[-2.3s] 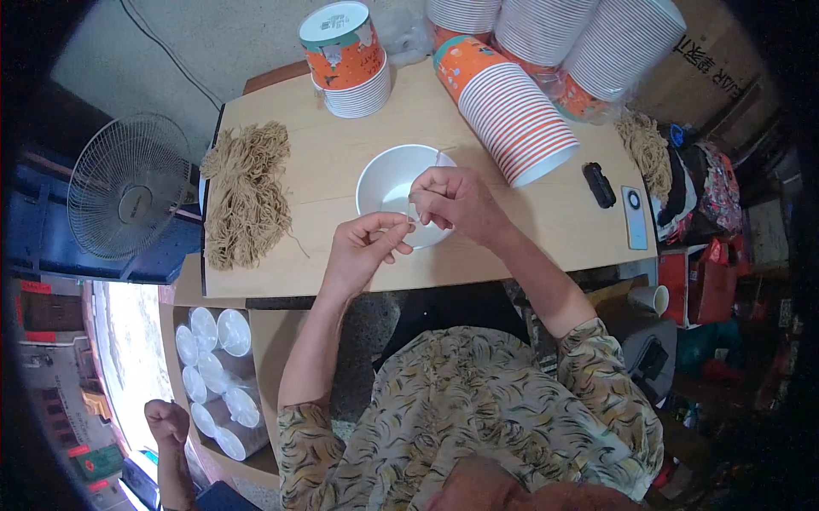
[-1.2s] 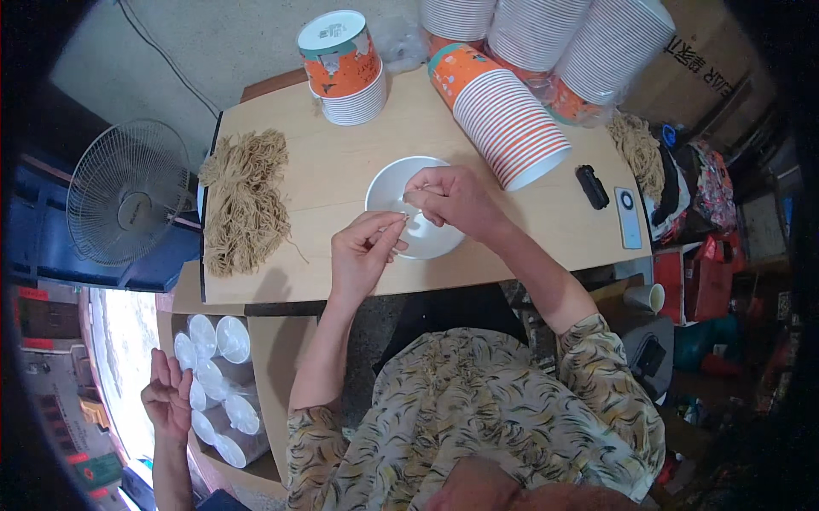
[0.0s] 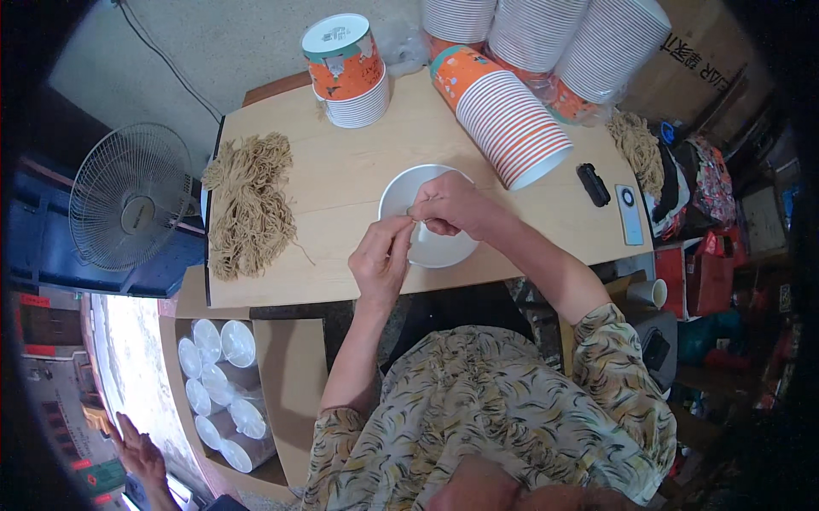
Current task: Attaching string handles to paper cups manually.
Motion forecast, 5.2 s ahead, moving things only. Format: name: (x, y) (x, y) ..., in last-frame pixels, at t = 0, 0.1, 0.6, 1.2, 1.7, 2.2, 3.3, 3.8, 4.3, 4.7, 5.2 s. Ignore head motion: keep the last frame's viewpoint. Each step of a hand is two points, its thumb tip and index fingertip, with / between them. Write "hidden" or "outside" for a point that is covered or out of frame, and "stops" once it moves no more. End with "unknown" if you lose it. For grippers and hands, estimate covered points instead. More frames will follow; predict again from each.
orange Halloween paper cup: (426, 213) (426, 214) (428, 214) (430, 211) (432, 211) (431, 210) (436, 209) (441, 216) stops
piece of tan twine: (416, 218) (416, 219) (411, 216) (418, 223) (422, 224) (421, 226) (426, 227) (429, 226) (429, 230) (428, 223) (427, 220)
left hand: (409, 226)/(406, 219) (408, 227)/(406, 220) (401, 228)/(398, 224) (408, 228)/(407, 223) (411, 228)/(412, 224) (413, 232)/(415, 225) (417, 232)/(416, 229) (417, 231)/(415, 228) (418, 233)/(415, 230) (416, 235)/(416, 234) (420, 228)/(425, 225)
right hand: (413, 214)/(419, 219) (414, 214)/(420, 219) (413, 205)/(415, 212) (424, 230)/(425, 223) (424, 229)/(425, 225) (423, 224)/(421, 227) (425, 230)/(425, 227) (430, 222)/(427, 219) (429, 223)/(431, 229) (432, 216)/(433, 221) (428, 215)/(430, 216)

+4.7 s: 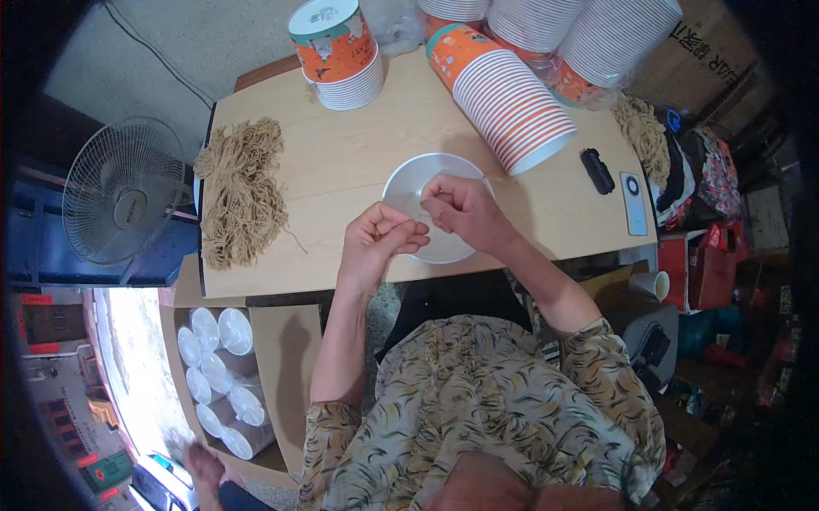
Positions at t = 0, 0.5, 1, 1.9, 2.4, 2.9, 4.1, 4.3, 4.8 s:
orange Halloween paper cup: (436, 206) (437, 204) (439, 203) (437, 168) (380, 75) outside (330, 39) stops
orange Halloween paper cup: hidden hidden hidden hidden hidden hidden (562, 131) (550, 146) (549, 148)
piece of tan twine: (421, 211) (420, 207) (427, 200) (396, 188) hidden hidden hidden hidden hidden
left hand: (409, 223)/(408, 222) (412, 216)/(418, 212) (401, 230)/(403, 230) (416, 229)/(414, 220) (323, 137)/(323, 132) (245, 26)/(258, 15) (486, 189)/(482, 186) (518, 173)/(514, 162) (515, 166)/(512, 159)
right hand: (424, 204)/(426, 209) (421, 202)/(422, 204) (442, 192)/(440, 197) (412, 186)/(398, 173) (425, 135)/(424, 5) outside (499, 142)/(498, 119) (582, 146)/(586, 135) (561, 139)/(571, 134)

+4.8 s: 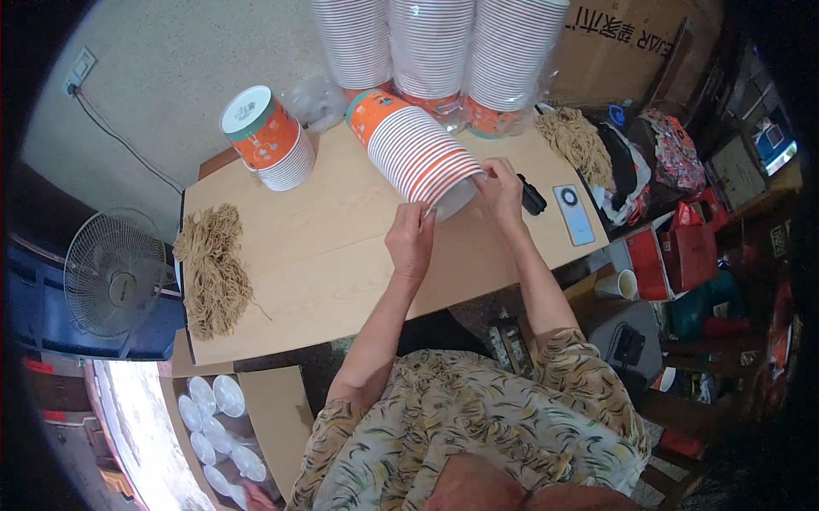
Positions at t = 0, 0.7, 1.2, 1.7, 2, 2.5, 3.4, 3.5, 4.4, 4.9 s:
orange Halloween paper cup: (454, 190) (473, 199) (488, 210) (396, 249) (345, 269) (338, 278) (313, 292) (310, 292) (309, 301) (316, 284)
left hand: (432, 214)/(426, 208) (458, 225)/(446, 220) (471, 230)/(464, 194) (365, 261)/(374, 249) (313, 278)/(330, 269) (316, 287)/(323, 274) (310, 287)/(314, 272) (311, 286)/(313, 271) (314, 278)/(315, 273) (308, 254)/(308, 242)
right hand: (475, 176)/(484, 169) (497, 181)/(502, 179) (524, 200)/(514, 184) (447, 300)/(451, 207) (394, 290)/(389, 219) (368, 301)/(372, 234) (350, 334)/(339, 248) (348, 335)/(340, 249) (350, 345)/(342, 265) (367, 325)/(373, 263)

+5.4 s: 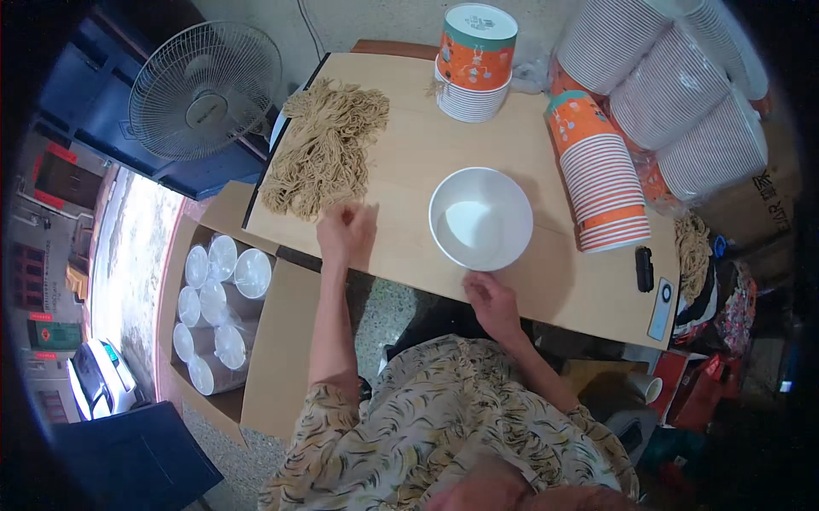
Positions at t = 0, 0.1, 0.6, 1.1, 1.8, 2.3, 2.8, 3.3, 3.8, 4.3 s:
orange Halloween paper cup: (480, 218) (480, 218) (480, 218) (480, 218) (480, 218) (480, 234) stops
piece of tan twine: (362, 204) (365, 209) (392, 227) (439, 273) (484, 277) (484, 273) (477, 279) stops
left hand: (365, 210)/(355, 213) (372, 224)/(360, 223) (415, 288)/(414, 281) (452, 315)/(457, 309) (439, 245)/(448, 224) (439, 283)/(453, 269) (443, 287)/(455, 272) stops
right hand: (469, 289)/(471, 275) (463, 277)/(464, 266) (414, 292)/(403, 270) (464, 325)/(465, 323) (513, 269)/(513, 268) (490, 275)/(491, 269) (484, 280)/(484, 276) (485, 282)/(486, 279) (487, 284)/(489, 280) (489, 285)/(492, 284)

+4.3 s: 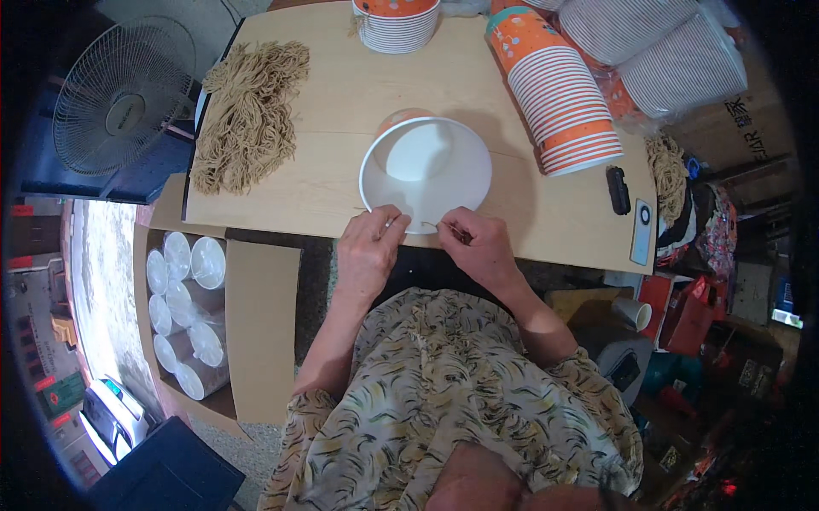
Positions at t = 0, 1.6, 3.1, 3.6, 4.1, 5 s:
orange Halloween paper cup: (424, 171) (409, 117) (428, 167) (438, 161) (438, 136) (402, 126)
piece of tan twine: (430, 225) (433, 211) (433, 214) (432, 208) (441, 193) (420, 215)
left hand: (398, 234)/(405, 218) (420, 206)/(417, 199) (407, 229)/(415, 212) (416, 222)/(426, 210) (429, 207)/(439, 194) (406, 190)/(421, 177)
right hand: (443, 225)/(447, 223) (446, 200)/(444, 201) (440, 210)/(441, 211) (441, 210)/(445, 206) (454, 189)/(453, 183) (437, 210)/(438, 214)

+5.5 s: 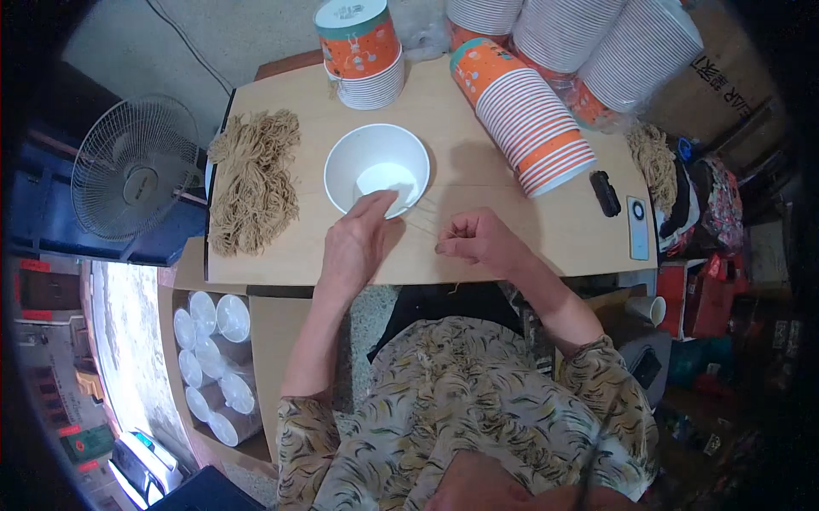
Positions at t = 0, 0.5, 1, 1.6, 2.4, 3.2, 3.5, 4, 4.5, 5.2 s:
piece of tan twine: (424, 227) (434, 215) (435, 216) (432, 210) (427, 214) (416, 219) (414, 220) (411, 223) (413, 226) (408, 218)
left hand: (383, 218)/(393, 197) (421, 213)/(423, 228) (426, 212)/(428, 226) (417, 218)/(424, 222) (415, 225)/(419, 222) (408, 228)/(409, 221) (409, 228)/(407, 214) (405, 232)/(403, 225) (403, 236)/(404, 227) (396, 221)/(396, 214)
right hand: (440, 250)/(444, 249) (448, 206)/(442, 210) (447, 222)/(451, 215) (446, 205)/(449, 201) (438, 207)/(436, 214) (422, 214)/(422, 215) (418, 215)/(419, 222) (418, 217)/(419, 222) (416, 217)/(418, 227) (424, 233)/(421, 218)

